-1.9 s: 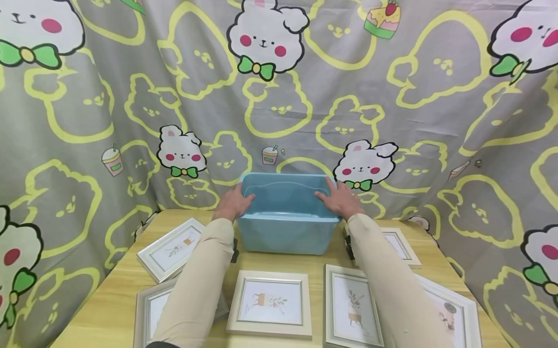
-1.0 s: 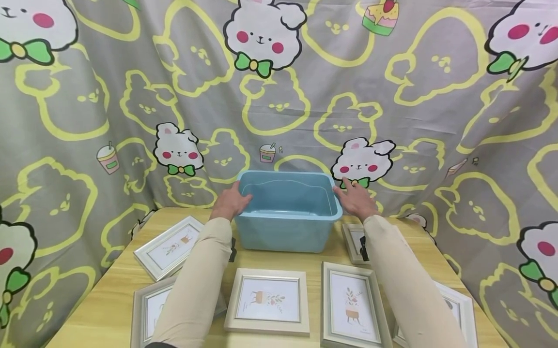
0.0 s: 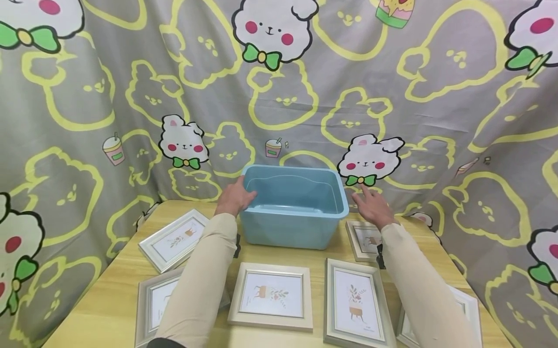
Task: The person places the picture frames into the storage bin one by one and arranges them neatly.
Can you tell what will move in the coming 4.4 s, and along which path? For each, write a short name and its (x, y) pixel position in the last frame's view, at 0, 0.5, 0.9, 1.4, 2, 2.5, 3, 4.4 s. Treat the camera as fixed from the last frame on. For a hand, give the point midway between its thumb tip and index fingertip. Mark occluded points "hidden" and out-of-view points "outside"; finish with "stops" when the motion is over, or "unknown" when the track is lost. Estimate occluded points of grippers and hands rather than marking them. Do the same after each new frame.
right hand: (360, 189) (364, 196) (370, 204) (377, 210) (381, 215) (381, 218) (386, 224) (397, 236)

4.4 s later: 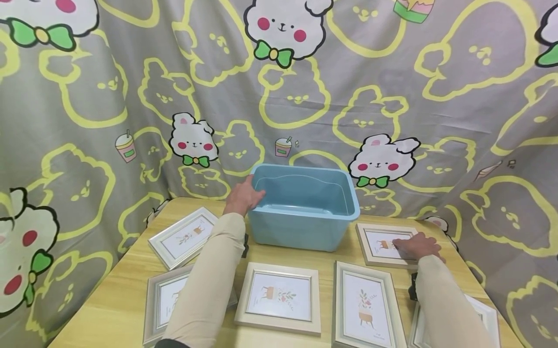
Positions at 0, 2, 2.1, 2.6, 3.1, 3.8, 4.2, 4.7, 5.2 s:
beige picture frame with plant print: (391, 245) (390, 238) (390, 237) (389, 236) (385, 231) (377, 227) (374, 227) stops
right hand: (411, 241) (419, 222) (419, 221) (415, 221) (408, 213) (393, 204) (387, 203) (385, 198) (384, 196)

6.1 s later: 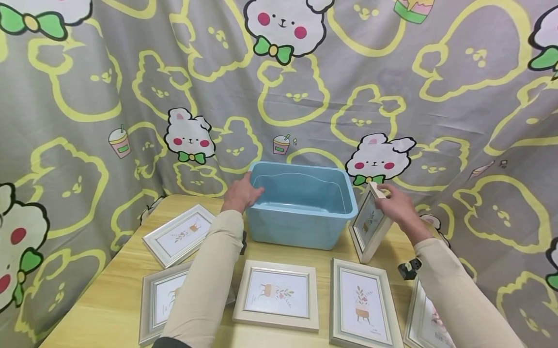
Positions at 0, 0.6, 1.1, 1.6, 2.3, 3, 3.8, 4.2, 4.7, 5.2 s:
beige picture frame with plant print: (371, 221) (373, 216) (377, 206) (381, 196) (381, 181) (378, 171) (377, 162) (373, 161) (366, 164) (365, 168)
right hand: (380, 193) (386, 187) (391, 178) (395, 167) (399, 154) (397, 143) (398, 131) (393, 131) (386, 137) (384, 140)

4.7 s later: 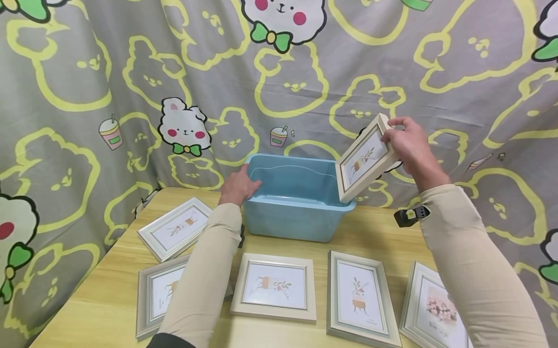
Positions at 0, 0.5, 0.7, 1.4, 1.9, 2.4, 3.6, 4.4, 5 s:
beige picture frame with plant print: (366, 158) (365, 162) (363, 164) (356, 169) (350, 174) (345, 179) (338, 187) (336, 190) (334, 192)
right hand: (387, 129) (385, 133) (383, 136) (376, 142) (369, 148) (362, 154) (351, 164) (347, 169) (345, 173)

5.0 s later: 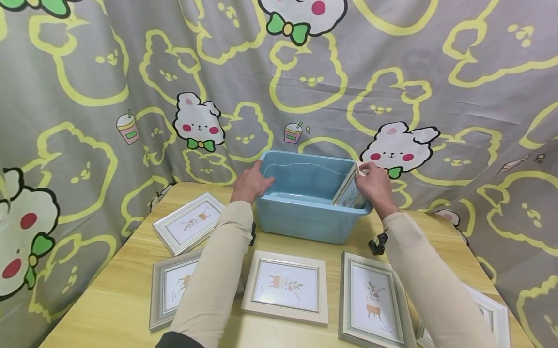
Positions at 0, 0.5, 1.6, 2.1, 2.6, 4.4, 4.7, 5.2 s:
right hand: (363, 172) (362, 174) (363, 179) (382, 192) (396, 211) (450, 285) (459, 290) (470, 290)

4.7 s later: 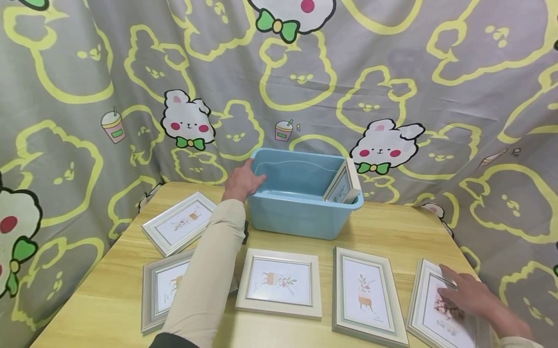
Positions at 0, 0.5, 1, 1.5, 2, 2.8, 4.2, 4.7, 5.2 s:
white picture frame with pink flowers: (448, 308) (448, 308) (446, 307) (448, 302) (448, 297) (448, 287) (457, 272) stops
right hand: (444, 279) (454, 279) (459, 280) (461, 268) (463, 259) (467, 251) (488, 248) (491, 256) (478, 259)

